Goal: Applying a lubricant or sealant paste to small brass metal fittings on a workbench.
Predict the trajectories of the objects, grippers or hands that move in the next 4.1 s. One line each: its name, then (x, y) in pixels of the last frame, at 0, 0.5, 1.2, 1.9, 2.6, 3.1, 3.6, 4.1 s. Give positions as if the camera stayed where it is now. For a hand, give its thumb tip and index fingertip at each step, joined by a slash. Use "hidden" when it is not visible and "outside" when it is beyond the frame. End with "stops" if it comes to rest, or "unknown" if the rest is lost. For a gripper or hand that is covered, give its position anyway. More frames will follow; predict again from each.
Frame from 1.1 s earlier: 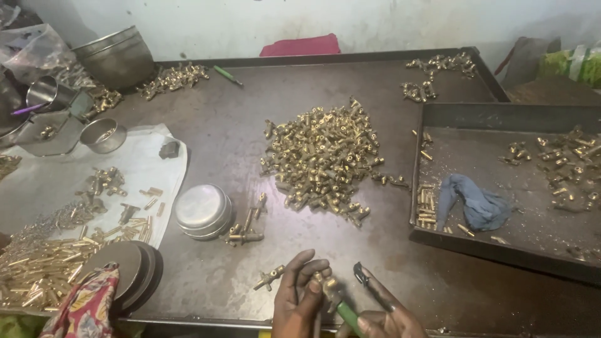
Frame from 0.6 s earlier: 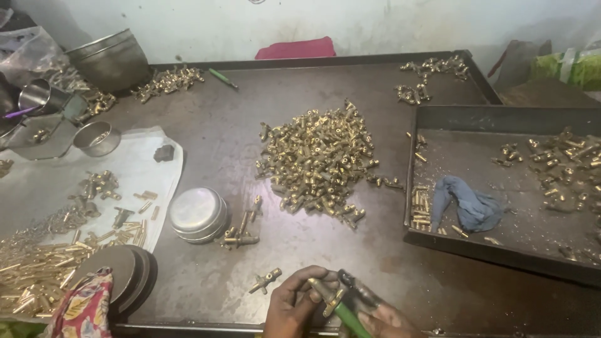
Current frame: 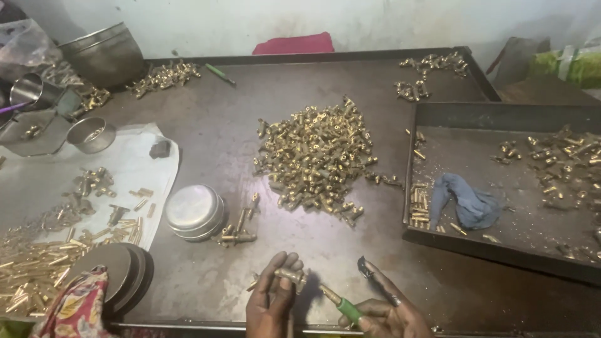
green-handled tool: (347, 308) (349, 319) (358, 310) (353, 311) (387, 305) (387, 308) (392, 309) (362, 291)
brass valve fitting: (291, 277) (328, 297) (320, 289) (319, 294) hidden hidden hidden hidden
left hand: (286, 278)/(282, 257) (319, 296)/(323, 278) (312, 287)/(309, 264) (312, 292)/(309, 273) (314, 212)/(317, 198) (332, 212)/(330, 198) (340, 228)/(342, 222) (337, 270)/(332, 265)
right hand: (359, 316)/(364, 266) (362, 314)/(347, 282) (357, 313)/(365, 259) (352, 315)/(359, 257) (390, 307)/(402, 262) (386, 309)/(400, 265) (390, 312)/(406, 267) (372, 302)/(382, 255)

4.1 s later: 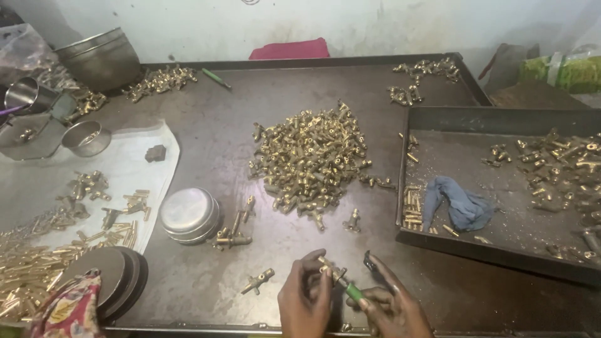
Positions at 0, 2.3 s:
green-handled tool: (355, 293) (345, 320)
brass valve fitting: (332, 271) (340, 290)
left hand: (329, 272)/(325, 267) (338, 299)/(337, 295)
right hand: (364, 304)/(374, 257) (352, 309)/(352, 257)

